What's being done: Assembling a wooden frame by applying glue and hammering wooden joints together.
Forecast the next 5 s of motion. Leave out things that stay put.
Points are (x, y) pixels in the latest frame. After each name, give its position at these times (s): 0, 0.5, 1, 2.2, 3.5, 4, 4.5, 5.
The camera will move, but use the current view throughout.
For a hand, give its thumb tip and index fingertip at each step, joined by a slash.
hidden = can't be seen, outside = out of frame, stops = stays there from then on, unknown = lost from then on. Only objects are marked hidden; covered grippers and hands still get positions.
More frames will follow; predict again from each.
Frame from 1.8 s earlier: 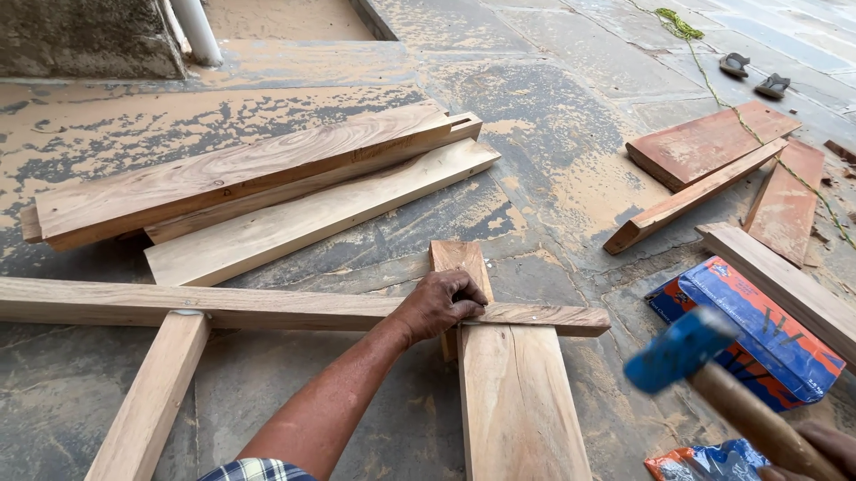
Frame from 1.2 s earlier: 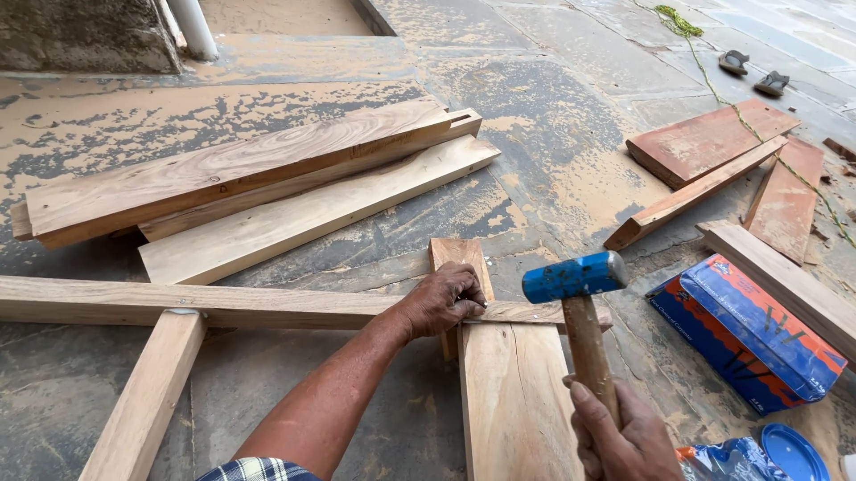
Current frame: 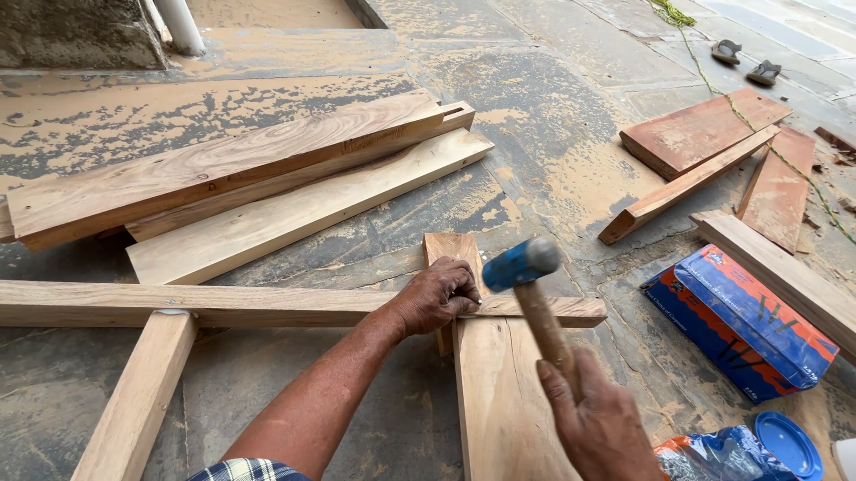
blue-headed hammer with wooden handle: (534, 301) (531, 304) (596, 271) (560, 267) (668, 252) (588, 258) (576, 263) (553, 275)
left hand: (477, 310)/(470, 302) (475, 313)/(468, 305) (447, 261)/(427, 267) (453, 257)/(415, 265) stops
right hand: (538, 366)/(553, 367) (538, 371)/(547, 380) (592, 343)/(596, 359) (556, 340)/(564, 348) (619, 335)/(626, 336) (583, 342)/(594, 343) (572, 346)/(580, 350) (548, 345)/(566, 339)

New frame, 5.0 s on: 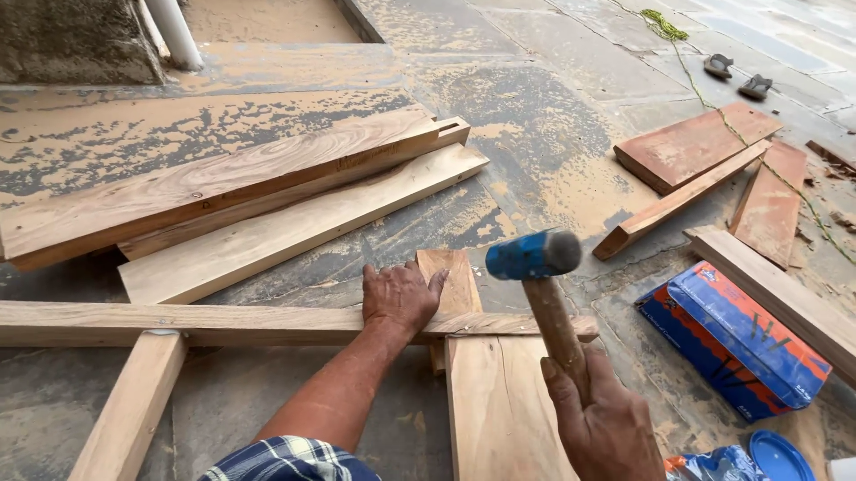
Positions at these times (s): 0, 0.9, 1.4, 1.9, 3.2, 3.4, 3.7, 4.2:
blue-headed hammer with wooden handle: (546, 295) (525, 305) (497, 331) hidden (624, 446) stops
right hand: (541, 365)/(560, 358) (522, 370)/(542, 371) (521, 388)/(543, 390) unknown

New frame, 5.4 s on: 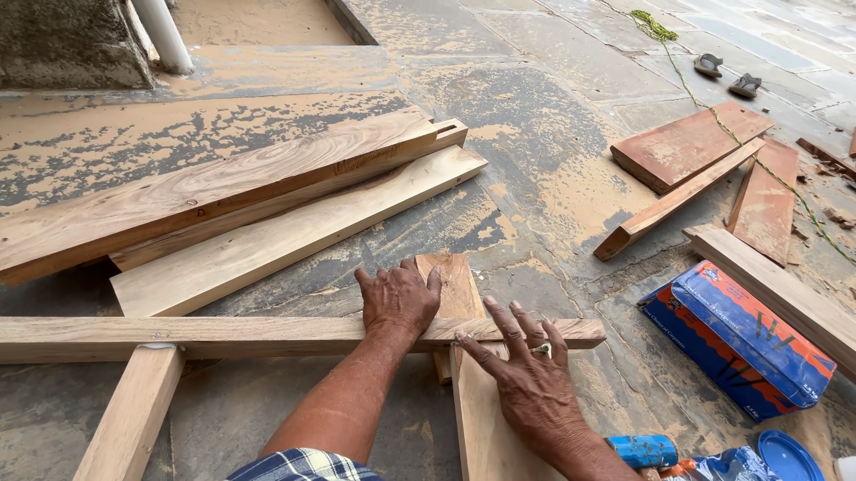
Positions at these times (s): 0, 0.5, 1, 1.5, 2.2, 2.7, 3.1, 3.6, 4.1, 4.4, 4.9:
right hand: (521, 370)/(462, 337) (525, 372)/(477, 329) (529, 354)/(481, 320) (499, 368)/(461, 343) (495, 331)/(466, 340) (506, 345)/(476, 331) (512, 362)/(474, 331) (780, 433)/(772, 405) outside outside outside

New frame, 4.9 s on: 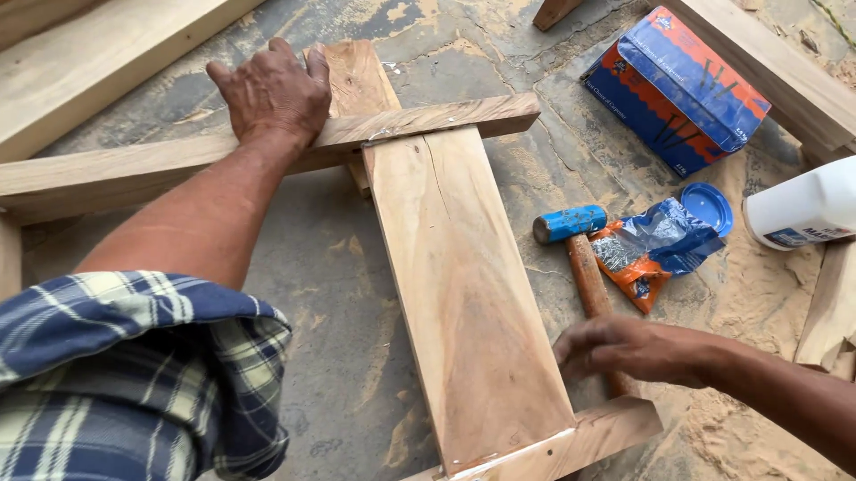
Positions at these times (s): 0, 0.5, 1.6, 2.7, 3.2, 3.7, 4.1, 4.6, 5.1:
left hand: (317, 50)/(297, 79) (311, 47)/(282, 65) (314, 55)/(285, 72) (309, 33)/(290, 59) (307, 32)/(292, 60) (312, 34)/(292, 57) (314, 35)/(293, 60) (310, 33)/(290, 59) (307, 31)/(290, 56)
right hand: (577, 364)/(552, 363) (553, 414)/(529, 408) (597, 407)/(571, 415) (424, 148)/(380, 121) (453, 139)/(393, 106) (412, 155)/(392, 108) (402, 166)/(371, 129) (396, 175)/(376, 127) (400, 165)/(369, 116)

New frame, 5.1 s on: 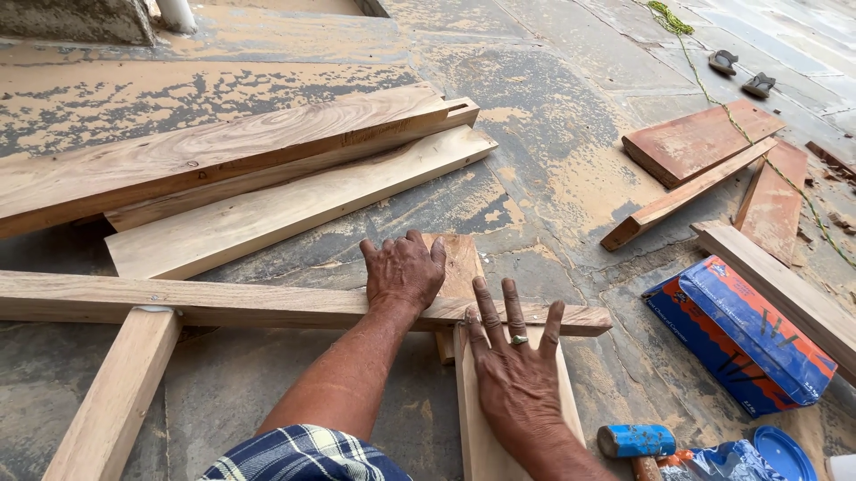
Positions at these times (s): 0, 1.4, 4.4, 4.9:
right hand: (497, 358)/(474, 311) (549, 340)/(502, 311) (177, 315)/(90, 319) (230, 336)/(195, 332)

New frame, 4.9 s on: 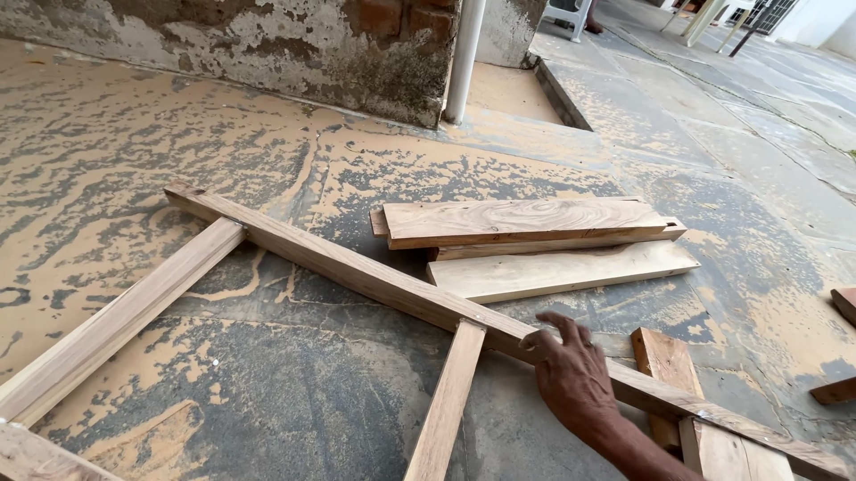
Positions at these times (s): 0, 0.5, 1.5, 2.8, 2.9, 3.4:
right hand: (550, 364)/(521, 353) (502, 384)/(495, 360) outside outside outside outside

